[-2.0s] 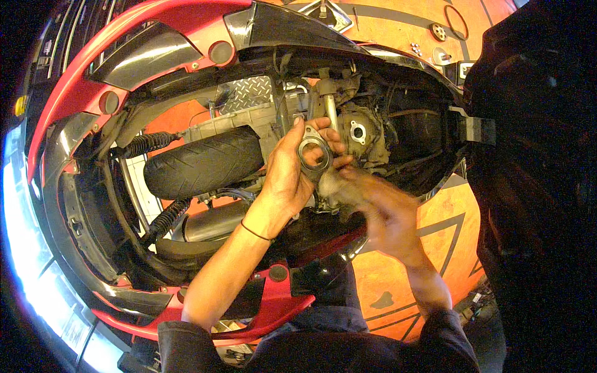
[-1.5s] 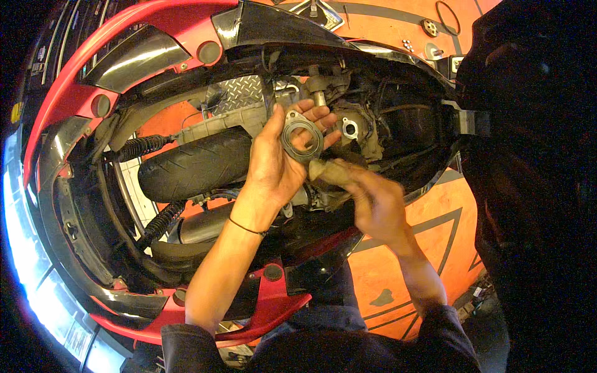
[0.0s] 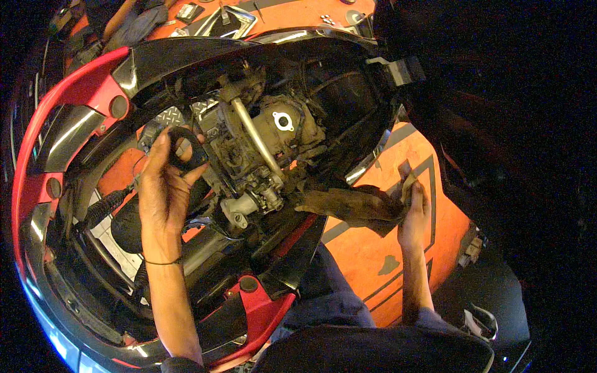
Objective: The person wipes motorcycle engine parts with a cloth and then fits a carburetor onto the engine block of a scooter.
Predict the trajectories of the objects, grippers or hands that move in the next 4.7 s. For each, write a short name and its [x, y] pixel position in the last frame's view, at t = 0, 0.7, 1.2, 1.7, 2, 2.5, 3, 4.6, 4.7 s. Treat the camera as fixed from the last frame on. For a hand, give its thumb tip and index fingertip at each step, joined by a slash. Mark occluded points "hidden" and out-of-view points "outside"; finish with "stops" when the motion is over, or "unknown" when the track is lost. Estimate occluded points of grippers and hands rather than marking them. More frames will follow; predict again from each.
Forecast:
dirty beige cloth: [359, 205] [101, 106] [65, 153] [98, 117] [103, 110] [82, 142] stops
black oval intake spacer ring: [184, 149] [236, 165] [226, 165] [216, 165] [214, 164] [221, 162] [260, 140] [286, 125] [285, 125]
left hand: [164, 136]/[177, 126] [222, 151]/[232, 147] [222, 146]/[236, 144] [207, 154]/[220, 149] [200, 155]/[208, 150] [211, 145]/[220, 138] [255, 127]/[257, 124] [215, 157]/[217, 155] [216, 156]/[217, 154]
right hand: [408, 190]/[396, 182] [97, 41]/[88, 43] [71, 148]/[58, 138] [52, 170]/[50, 143] [52, 167]/[53, 126] [245, 134]/[251, 132] [272, 144]/[277, 141] [293, 125]/[296, 117] [293, 124]/[296, 116]

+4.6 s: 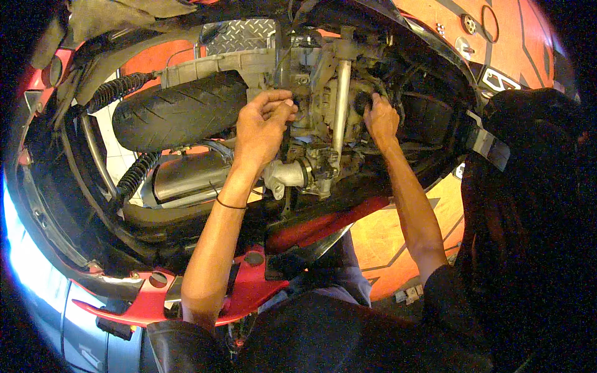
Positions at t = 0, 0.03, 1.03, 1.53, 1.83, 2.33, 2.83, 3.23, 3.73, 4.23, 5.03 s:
throttle cables with metal ends: hidden hidden hidden hidden hidden hidden [382, 107] [393, 127] [387, 135] hidden hidden
left hand: [290, 105]/[289, 99] [291, 104]/[290, 99] [297, 108]/[296, 104] [301, 110]/[300, 107] [301, 112]/[301, 108] [303, 112]/[302, 108] [302, 110]/[302, 104] [297, 113]/[296, 114] [293, 112]/[292, 108] [298, 119]/[295, 116] [301, 117]/[299, 114]
right hand: [367, 107]/[375, 101] [367, 106]/[375, 101] [369, 103]/[375, 97] [369, 105]/[374, 97] [368, 104]/[374, 98] [370, 106]/[374, 96] [382, 110]/[388, 103] [386, 126]/[394, 123] [377, 131]/[390, 127] [352, 105]/[372, 99] [361, 109]/[383, 101]

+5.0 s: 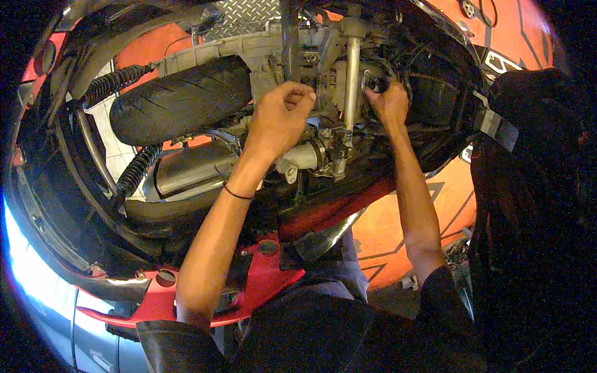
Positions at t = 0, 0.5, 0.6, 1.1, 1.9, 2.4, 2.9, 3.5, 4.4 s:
metal carburetor with intake pipe: [315, 155] [315, 155] [315, 155] [315, 155] [315, 155] [315, 155] [314, 156] [302, 160] [358, 151]
left hand: [312, 96]/[309, 94] [312, 97]/[309, 95] [312, 96]/[310, 96] [307, 89]/[306, 88] [299, 69]/[299, 68] [298, 65]/[298, 75] [300, 171]/[283, 128] [297, 170]/[292, 132] [371, 171]/[346, 135]
right hand: [367, 91]/[390, 83] [364, 88]/[383, 78] [363, 87]/[383, 80] [363, 86]/[383, 82] [362, 86]/[383, 82] [369, 83]/[390, 82] [321, 179]/[322, 129] [316, 166]/[311, 140] [364, 183]/[364, 133]

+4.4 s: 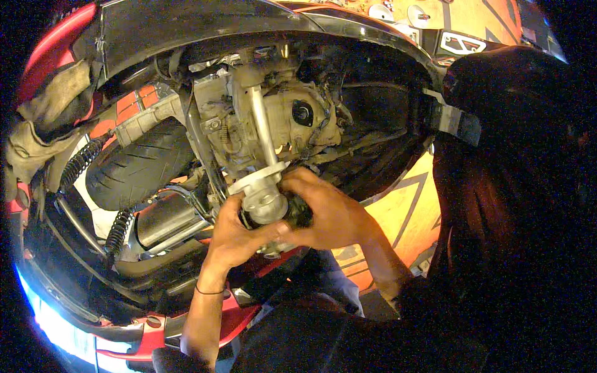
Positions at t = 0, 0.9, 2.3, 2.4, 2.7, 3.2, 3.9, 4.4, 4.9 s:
metal carburetor with intake pipe: [272, 207] [247, 210] [297, 175] [305, 185] [317, 191] [299, 168] [305, 142] [298, 138] [298, 154]
throttle cables with metal ends: hidden [355, 103] [359, 121] [356, 121] [351, 124] [364, 120] [372, 127] [375, 119] [377, 118]
left hand: [286, 226]/[262, 191] [253, 203]/[241, 180] [294, 163]/[284, 161] [310, 180]/[299, 174] [316, 183]/[312, 171] [302, 158]/[305, 157] [316, 143]/[297, 137] [313, 139]/[288, 129] [298, 126]/[306, 141]
right hand: [281, 237]/[279, 185] [350, 108]/[356, 98] [372, 111]/[364, 95] [368, 111]/[360, 94] [361, 111]/[357, 96] [375, 125]/[362, 109] [372, 137]/[357, 120] [373, 134]/[367, 116] [361, 148]/[367, 133]

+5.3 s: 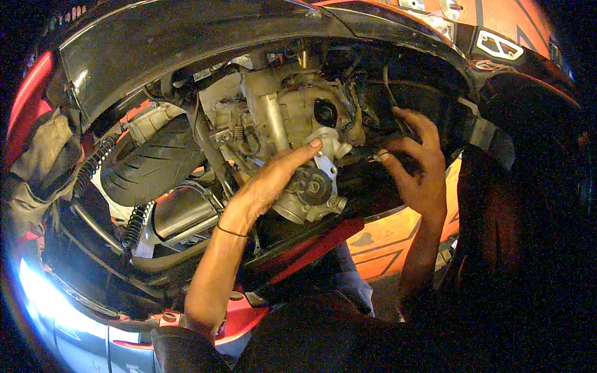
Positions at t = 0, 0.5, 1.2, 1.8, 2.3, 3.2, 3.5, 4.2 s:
metal carburetor with intake pipe: [313, 179] [310, 196] [312, 190] [315, 191] [320, 206] [316, 197] [312, 191] [316, 132]
throttle cables with metal ends: [399, 129] [370, 149] [338, 142] [340, 155] [356, 172] [349, 162] [345, 157] [364, 122]
left hand: [320, 147]/[326, 150] [340, 169]/[342, 178] [323, 175]/[330, 171] [326, 174]/[328, 181] [312, 182]/[322, 184] [334, 170]/[324, 185] [333, 167]/[329, 172] [329, 118]/[297, 122]
right hand: [383, 158]/[392, 148] [359, 166]/[361, 152] [351, 154]/[345, 146] [350, 160]/[343, 150] [365, 170]/[355, 159] [363, 170]/[353, 156] [354, 163]/[348, 149] [368, 93]/[366, 89]

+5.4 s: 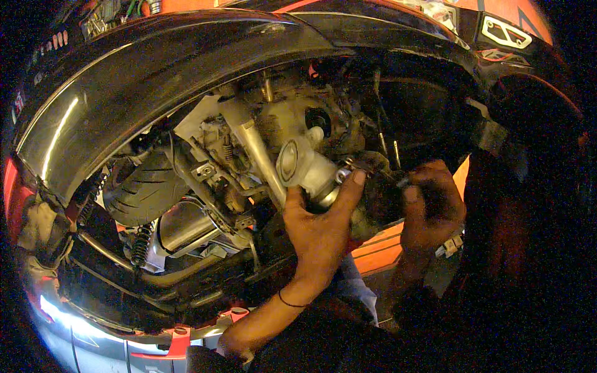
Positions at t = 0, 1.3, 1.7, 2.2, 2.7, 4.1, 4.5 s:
metal carburetor with intake pipe: [328, 182] [316, 188] [306, 188] [307, 189] [309, 189] [309, 188] [303, 186]
throttle cables with metal ends: [390, 151] [376, 148] [371, 149] [366, 147] [366, 146] [356, 141] [356, 140]
left hand: [358, 172]/[331, 169] [325, 161]/[308, 163] [332, 182]/[299, 174] [333, 179]/[283, 170] [337, 180]/[287, 172] [340, 179]/[280, 170] [321, 173]/[280, 169]
right hand: [399, 186]/[410, 177] [372, 187]/[380, 178] [376, 191]/[382, 182] [383, 191]/[386, 185] [381, 195]/[383, 188] [375, 196]/[376, 187] [370, 199]/[372, 184]

